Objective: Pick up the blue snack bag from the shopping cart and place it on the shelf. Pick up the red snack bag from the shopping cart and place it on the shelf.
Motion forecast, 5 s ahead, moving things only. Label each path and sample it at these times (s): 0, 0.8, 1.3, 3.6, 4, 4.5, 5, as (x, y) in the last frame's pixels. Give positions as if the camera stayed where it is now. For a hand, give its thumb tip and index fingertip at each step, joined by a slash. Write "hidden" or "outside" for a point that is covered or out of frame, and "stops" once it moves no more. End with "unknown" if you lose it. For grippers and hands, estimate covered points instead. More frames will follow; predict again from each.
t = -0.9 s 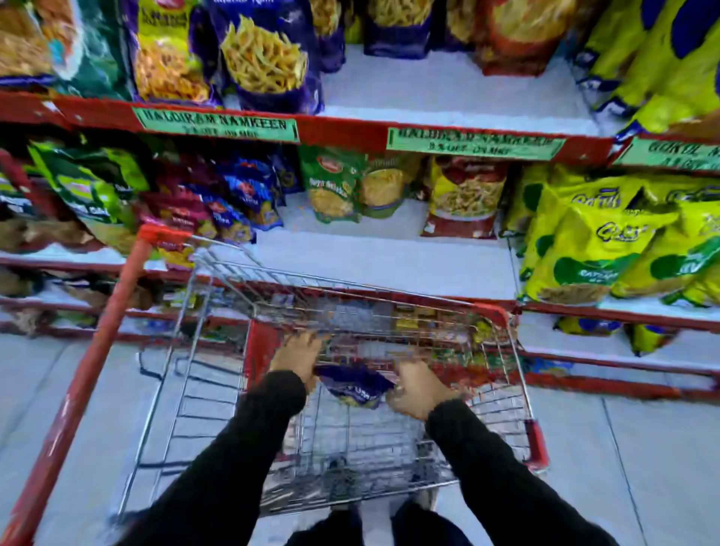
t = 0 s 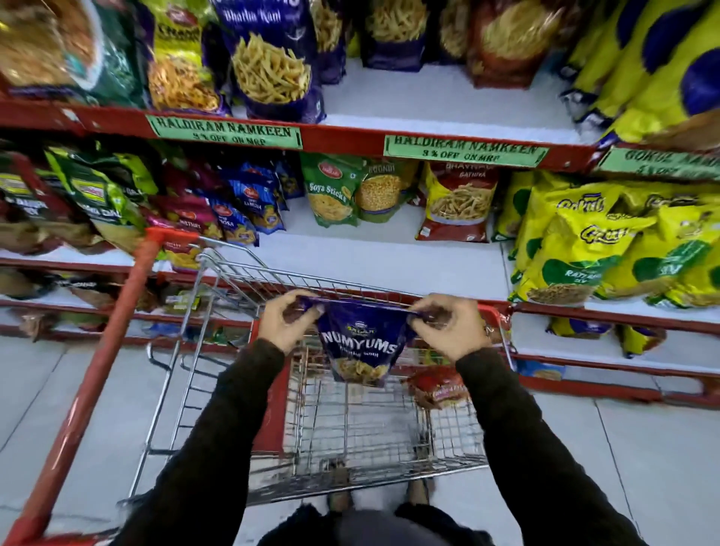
blue Numyums snack bag: (362, 341) (438, 9) outside (403, 8) stops
red Numyums snack bag: (438, 386) hidden hidden (456, 369) (480, 332) (606, 138) outside
left hand: (317, 313)/(318, 306) outside outside (411, 369)/(411, 368) (420, 316)/(417, 303) (491, 87)/(490, 82) outside
right hand: (410, 321)/(407, 315) outside outside (486, 373)/(480, 364) (509, 326)/(514, 316) (649, 92)/(654, 96) outside

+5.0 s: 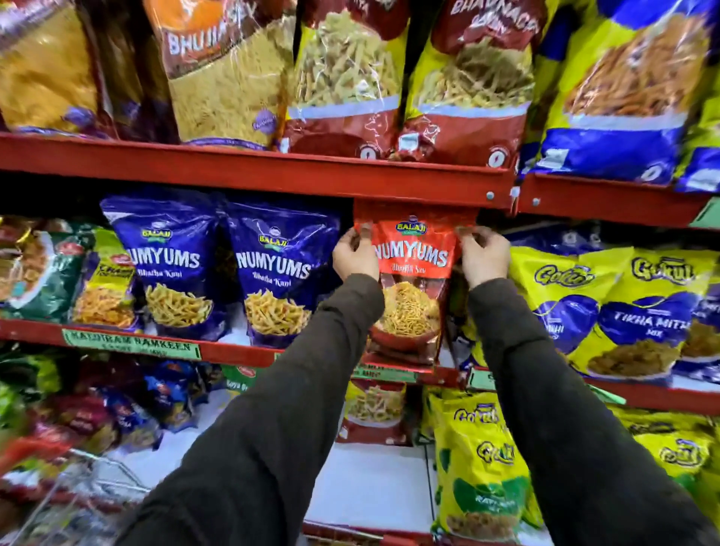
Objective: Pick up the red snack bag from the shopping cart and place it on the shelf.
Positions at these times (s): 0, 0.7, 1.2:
red Numyums snack bag: (408, 281) (397, 266) (397, 282)
left hand: (364, 227)/(365, 232) (357, 263)/(364, 277) (349, 294)/(364, 318)
right hand: (458, 229)/(457, 233) (435, 265)/(423, 266) (424, 291)/(415, 289)

